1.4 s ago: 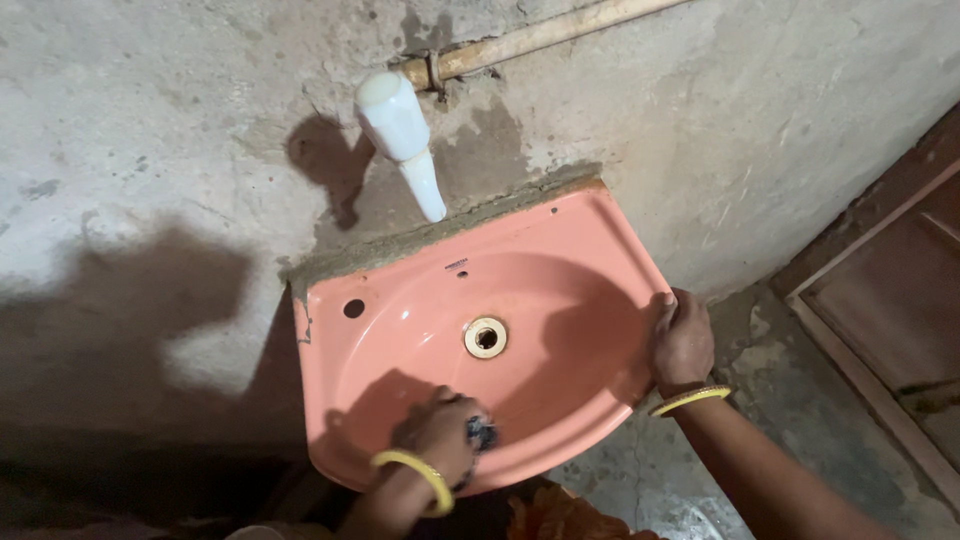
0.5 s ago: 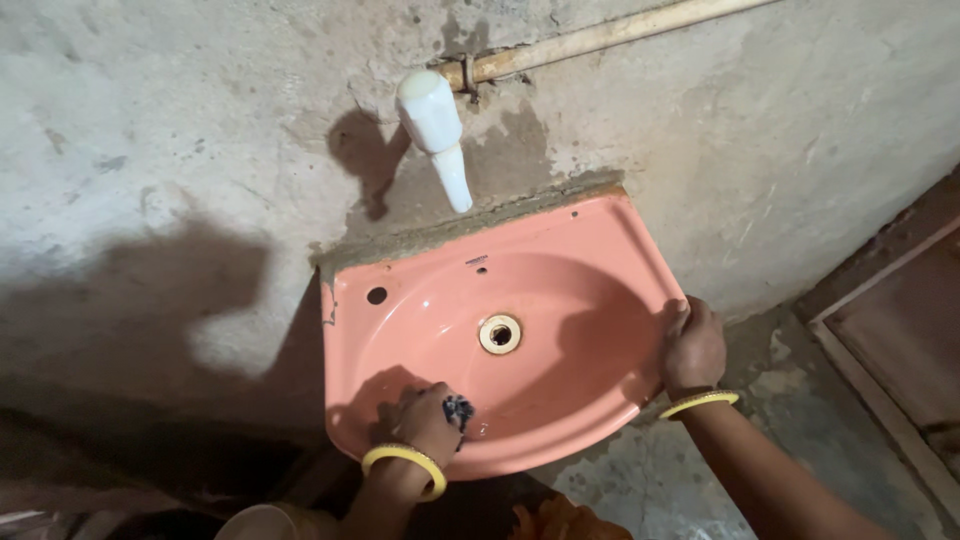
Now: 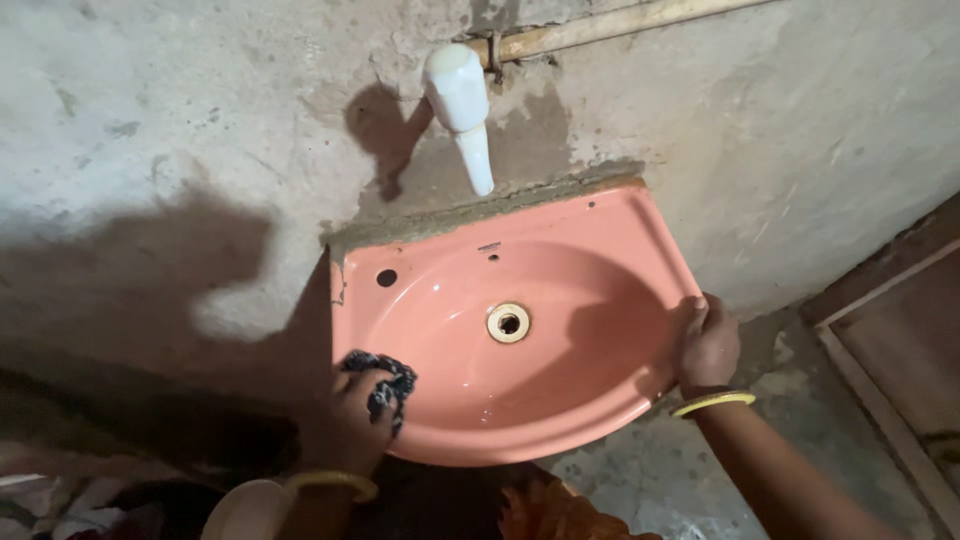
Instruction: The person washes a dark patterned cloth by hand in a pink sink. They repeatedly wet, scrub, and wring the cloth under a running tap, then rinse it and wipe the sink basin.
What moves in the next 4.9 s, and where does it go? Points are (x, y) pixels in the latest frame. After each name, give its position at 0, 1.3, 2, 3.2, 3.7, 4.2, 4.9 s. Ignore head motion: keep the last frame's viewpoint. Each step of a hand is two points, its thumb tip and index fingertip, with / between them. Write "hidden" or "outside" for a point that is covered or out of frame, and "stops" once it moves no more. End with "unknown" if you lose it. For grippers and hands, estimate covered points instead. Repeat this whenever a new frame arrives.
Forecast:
dark patterned cloth: (381, 384) (426, 431) (700, 308) (531, 314) (554, 255) (422, 279) (370, 356)
left hand: (386, 400)/(384, 375) (414, 483)/(428, 446) (702, 332)/(719, 308) (541, 313)/(528, 278) (555, 275)/(558, 242) (453, 305)/(459, 299) (407, 369)/(407, 356)
right hand: (692, 297)/(693, 298) (691, 304)/(692, 300) (769, 301)/(715, 291) (707, 299)/(693, 298) (679, 291)/(683, 296) stops

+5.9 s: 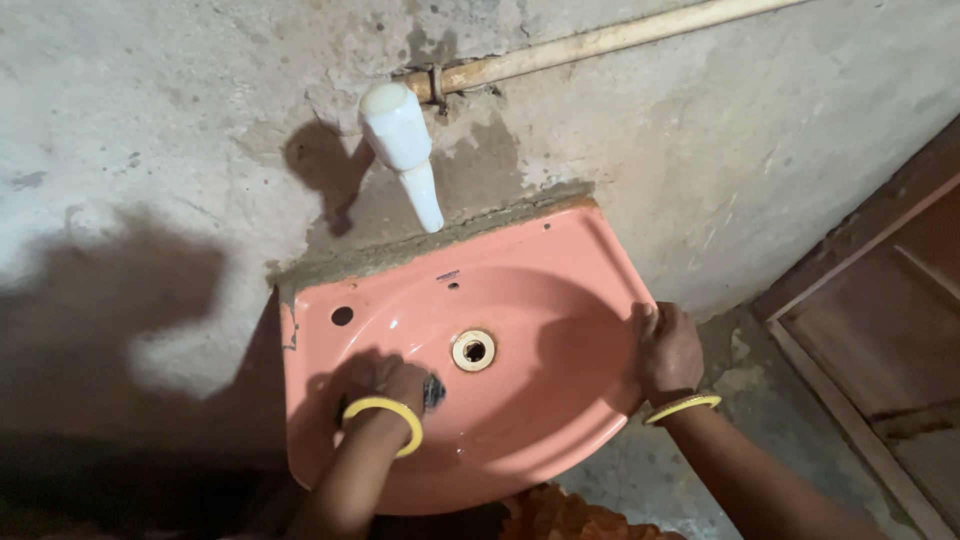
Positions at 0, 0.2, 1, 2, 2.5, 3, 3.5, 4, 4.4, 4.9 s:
dark patterned cloth: (423, 393) (391, 331) (398, 395) (527, 396) (532, 324) (534, 333) (525, 307) (541, 356) (506, 279) (528, 297)
left hand: (418, 385)/(428, 364) (412, 337)/(414, 330) (400, 417)/(396, 384) (530, 420)/(522, 378) (534, 344)/(526, 318) (525, 356)/(530, 325) (525, 320)/(514, 293) (520, 364)/(538, 341) (500, 304)/(508, 269) (517, 314)/(534, 284)
right hand: (644, 303)/(652, 308) (645, 304)/(653, 309) (645, 301)/(652, 307) (646, 303)/(650, 309) (650, 305)/(654, 308) (669, 306)/(660, 306) stops

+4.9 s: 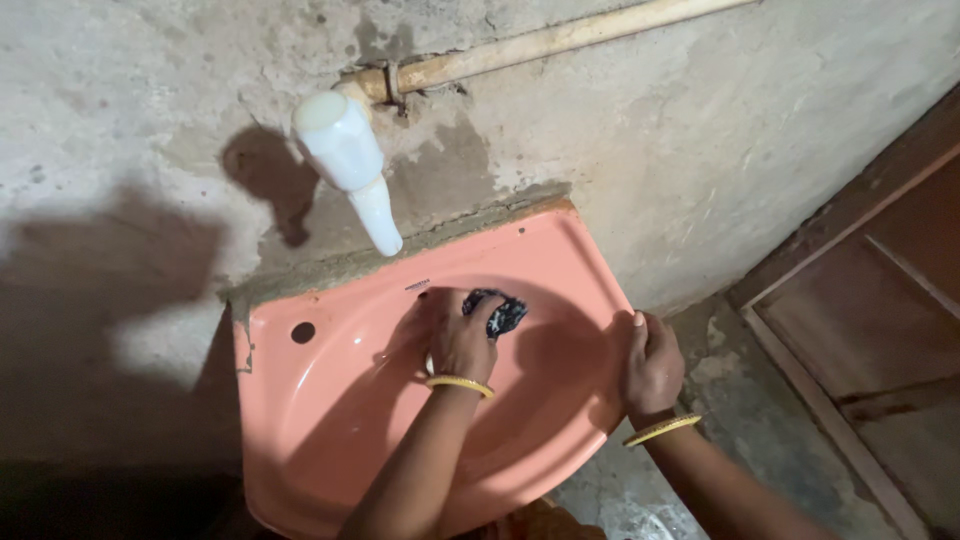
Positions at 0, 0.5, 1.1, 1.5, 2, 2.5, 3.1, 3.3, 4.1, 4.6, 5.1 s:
dark patterned cloth: (497, 310) (514, 316) (537, 326) (566, 330) (576, 353) (570, 352) (588, 367) (561, 395) (530, 387) (465, 428) (449, 463)
left hand: (485, 329)/(502, 297) (505, 332)/(522, 305) (519, 339)/(547, 322) (550, 347)/(567, 316) (558, 365)/(572, 338) (558, 364)/(566, 336) (572, 376)/(588, 356) (544, 400)/(560, 383) (514, 393)/(527, 380) (452, 446)/(466, 416) (430, 471)/(448, 447)

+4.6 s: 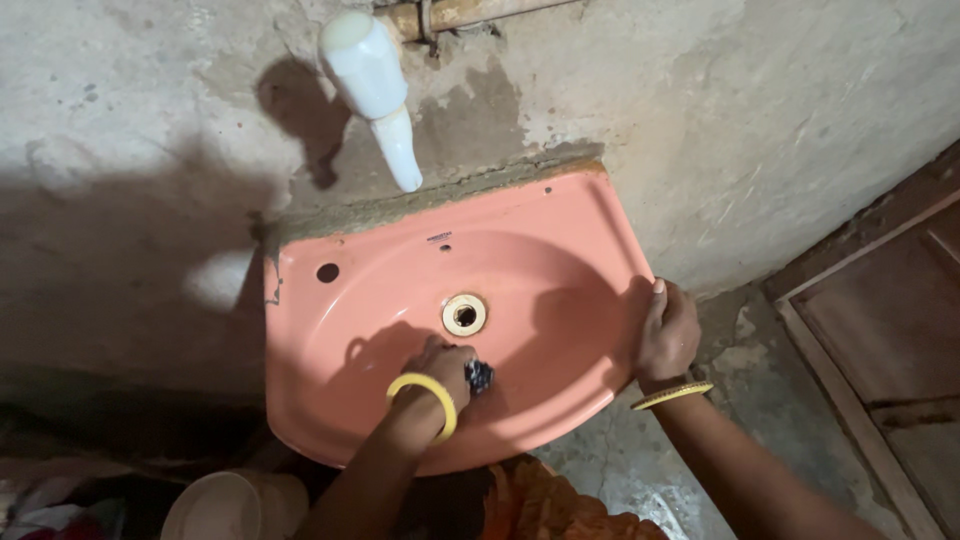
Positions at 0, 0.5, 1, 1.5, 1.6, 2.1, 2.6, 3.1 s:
dark patterned cloth: (475, 376) (457, 405) (470, 398) (333, 374) (359, 367) (411, 283) (431, 319) (454, 318)
left hand: (462, 391)/(477, 366) (439, 410)/(457, 391) (448, 400)/(465, 382) (370, 376)/(366, 353) (386, 369)/(379, 348) (418, 299)/(430, 281) (423, 335)/(426, 317) (440, 328)/(450, 305)

